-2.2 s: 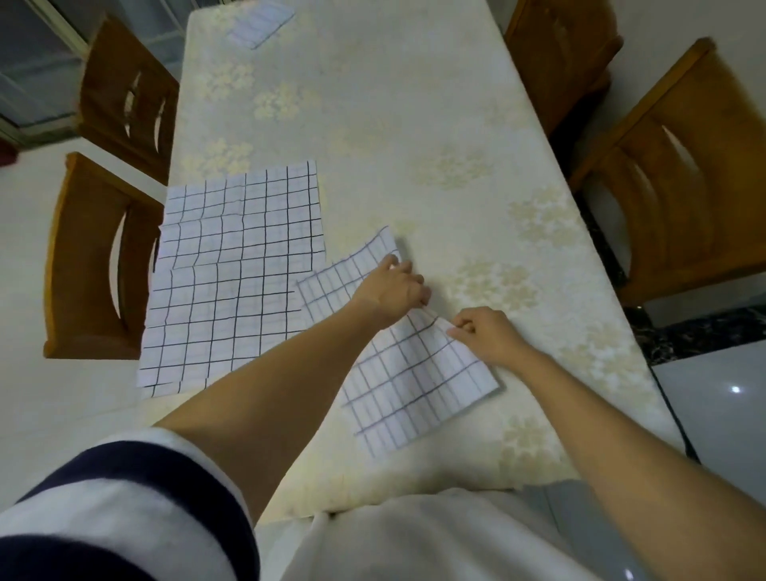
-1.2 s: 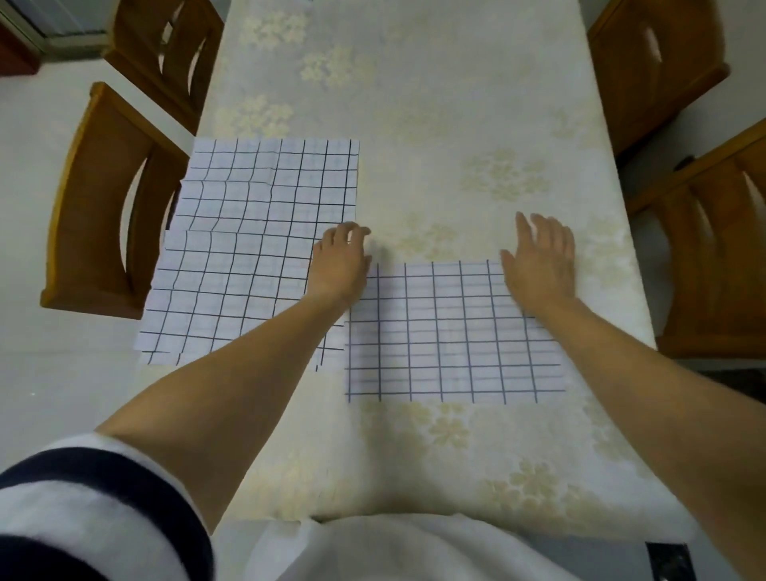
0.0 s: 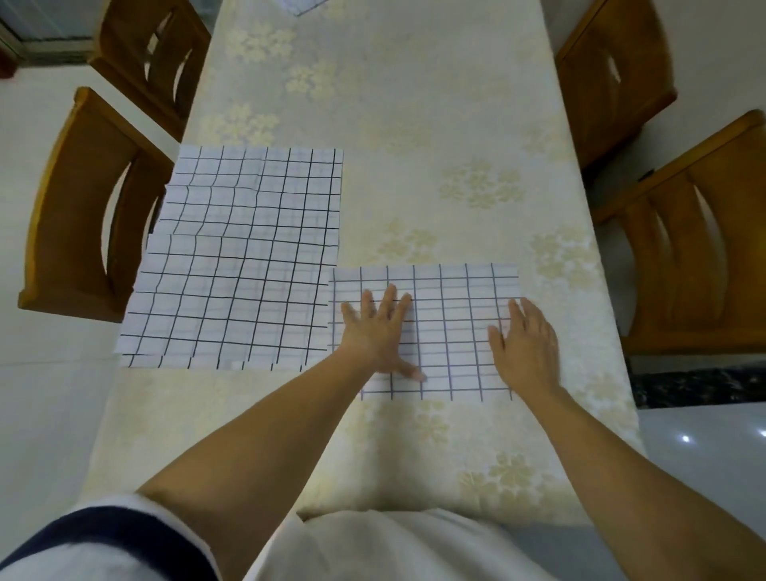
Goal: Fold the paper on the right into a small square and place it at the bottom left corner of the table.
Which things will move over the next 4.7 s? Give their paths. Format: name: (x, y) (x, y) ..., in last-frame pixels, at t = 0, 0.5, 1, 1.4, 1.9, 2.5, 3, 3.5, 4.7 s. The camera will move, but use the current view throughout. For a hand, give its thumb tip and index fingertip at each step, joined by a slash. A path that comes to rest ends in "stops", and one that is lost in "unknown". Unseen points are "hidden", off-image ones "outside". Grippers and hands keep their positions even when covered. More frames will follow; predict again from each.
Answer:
white grid-patterned paper: (429, 329) (431, 331) (431, 330) (433, 331) (436, 330) (432, 330) (392, 331) (374, 331) (380, 335)
left hand: (421, 376)/(402, 292) (420, 368)/(408, 276) (439, 360)/(414, 274) (433, 372)/(415, 276) (434, 374)/(413, 275) (434, 374)/(413, 274) (384, 335)/(378, 287) (343, 291)/(338, 298) (400, 274)/(387, 254)
right hand: (495, 328)/(516, 304) (504, 308)/(517, 320) (512, 314)/(524, 322) (515, 315)/(523, 326) (509, 299)/(517, 297) (500, 304)/(492, 282) (411, 303)/(416, 271) (348, 331)/(365, 285) (418, 305)/(434, 322)

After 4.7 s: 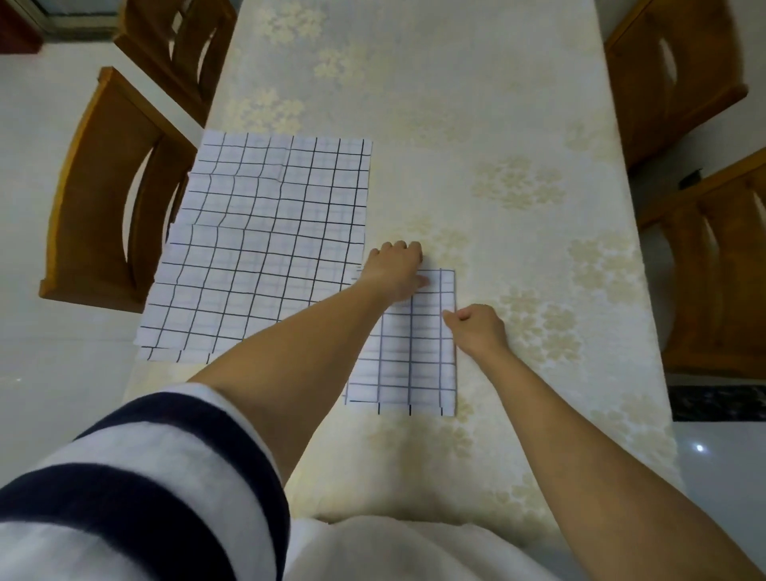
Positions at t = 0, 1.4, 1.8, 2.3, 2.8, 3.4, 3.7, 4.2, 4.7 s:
white grid-patterned paper: (405, 340) (442, 338) stops
left hand: (429, 277)/(415, 254) (390, 314)/(369, 315) (410, 328)/(400, 284) (423, 377)/(421, 289) (417, 384)/(416, 288) (433, 368)/(415, 276) (420, 370)/(405, 284) (429, 317)/(429, 281) (395, 325)/(393, 286)
right hand: (445, 311)/(464, 331) (490, 315)/(491, 313) (496, 296)/(508, 274) (457, 328)/(480, 293) (428, 326)/(436, 292) (449, 315)/(464, 279) (438, 331)/(454, 294) (436, 320)/(446, 283) (469, 325)/(492, 290)

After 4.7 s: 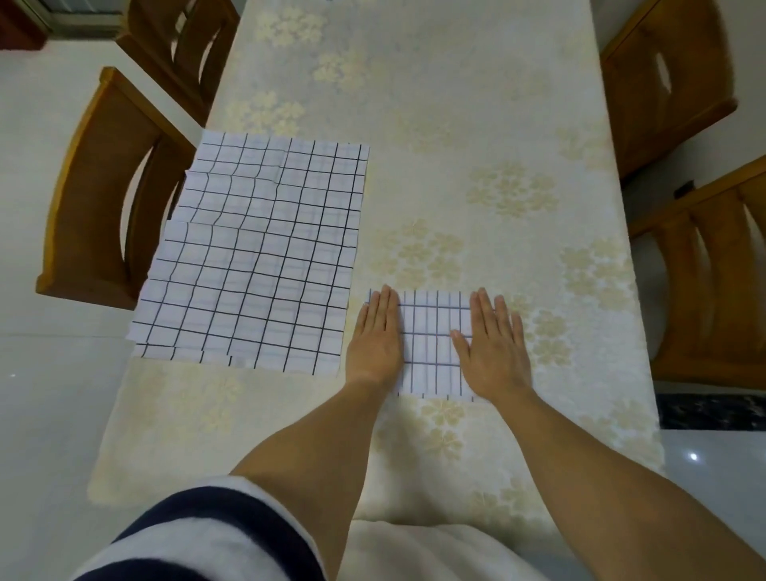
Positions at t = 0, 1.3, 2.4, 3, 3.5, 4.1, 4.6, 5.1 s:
white grid-patterned paper: (436, 343) (435, 344) (436, 344) (437, 344) (437, 343) (395, 344) stops
left hand: (386, 327)/(385, 289) (417, 391)/(418, 291) (418, 393)/(420, 292) (435, 383)/(420, 292) (419, 395)/(419, 291) (381, 314)/(384, 318) (367, 322)/(365, 326) (414, 312)/(416, 275)
right hand: (459, 329)/(482, 295) (488, 332)/(492, 355) (476, 307)/(491, 314) (480, 336)/(483, 332) (484, 329)/(482, 331) (406, 313)/(417, 278) (420, 353)/(422, 321) (419, 335)/(439, 332)

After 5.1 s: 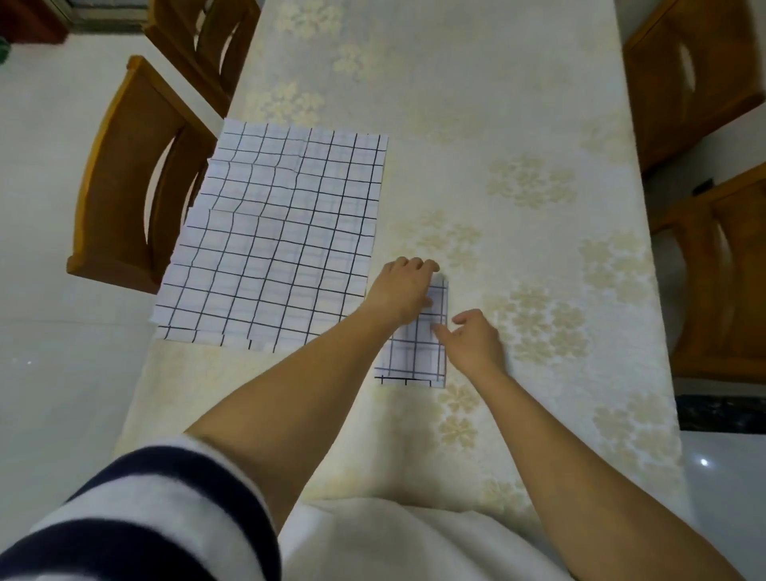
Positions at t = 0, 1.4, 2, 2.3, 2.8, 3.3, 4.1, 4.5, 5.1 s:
white grid-patterned paper: (414, 329) (454, 345) stops
left hand: (431, 301)/(434, 264) (434, 345)/(432, 304) (420, 346)/(408, 308) (430, 341)/(425, 303) (439, 342)/(428, 304) (429, 360)/(402, 308) (435, 358)/(421, 313) (428, 355)/(410, 310) (419, 351)/(412, 311)
right hand: (436, 323)/(456, 321) (441, 333)/(449, 292) (479, 335)/(494, 299) (454, 333)/(465, 295) (452, 342)/(462, 307) (484, 334)/(500, 299) (457, 344)/(469, 308) (466, 343)/(482, 306) (473, 347)/(484, 310)

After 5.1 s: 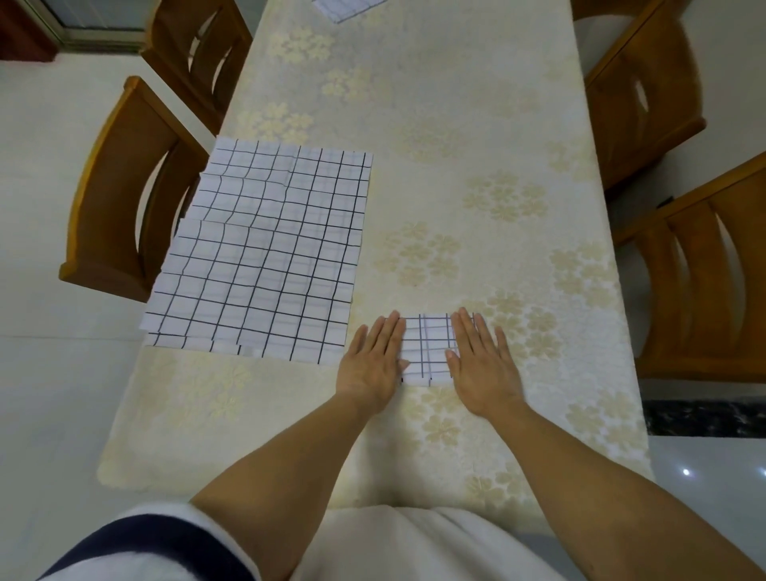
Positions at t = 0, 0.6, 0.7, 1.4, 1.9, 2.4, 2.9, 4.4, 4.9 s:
white grid-patterned paper: (432, 349) (437, 347) (436, 345) (437, 347) (429, 349) (441, 351) (361, 327) outside outside
left hand: (403, 353)/(396, 316) (413, 358)/(417, 314) (416, 361)/(415, 312) (432, 377)/(423, 310) (407, 397)/(392, 309) (413, 331)/(403, 312) (320, 311)/(331, 314) outside outside
right hand: (453, 348)/(463, 314) (420, 352)/(426, 309) (422, 349)/(431, 311) (422, 344)/(429, 301) (448, 340)/(469, 306) (447, 328)/(458, 322) (391, 298)/(391, 295) outside outside

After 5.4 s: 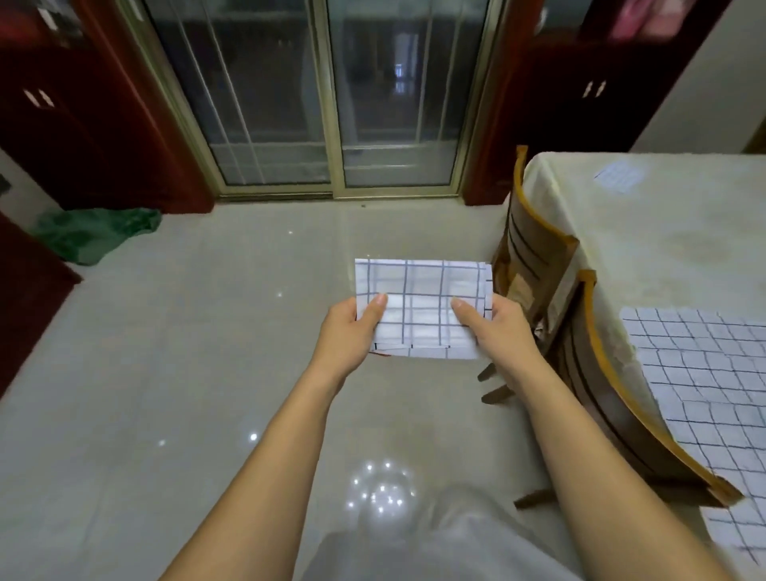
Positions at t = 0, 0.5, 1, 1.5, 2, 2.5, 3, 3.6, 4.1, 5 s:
white grid-patterned paper: (424, 308) (453, 198) (441, 134) (453, 90) (484, 62) (537, 57) (578, 54) (657, 73) (686, 126) (698, 174)
left hand: (380, 294)/(392, 305) (422, 181)/(430, 194) (418, 122)/(424, 132) (436, 74)/(440, 79) (468, 46)/(470, 56) (524, 43)/(525, 53) (575, 46)/(565, 50) (649, 65)/(646, 72) (693, 120)/(685, 122) (697, 163)/(695, 166)
right hand: (456, 300)/(453, 294) (475, 196)/(473, 195) (459, 128)/(457, 132) (467, 91)/(468, 93) (498, 64)/(498, 64) (549, 58)/(549, 59) (587, 55)/(587, 59) (665, 76)/(660, 79) (672, 126)/(676, 132) (680, 176)/(680, 183)

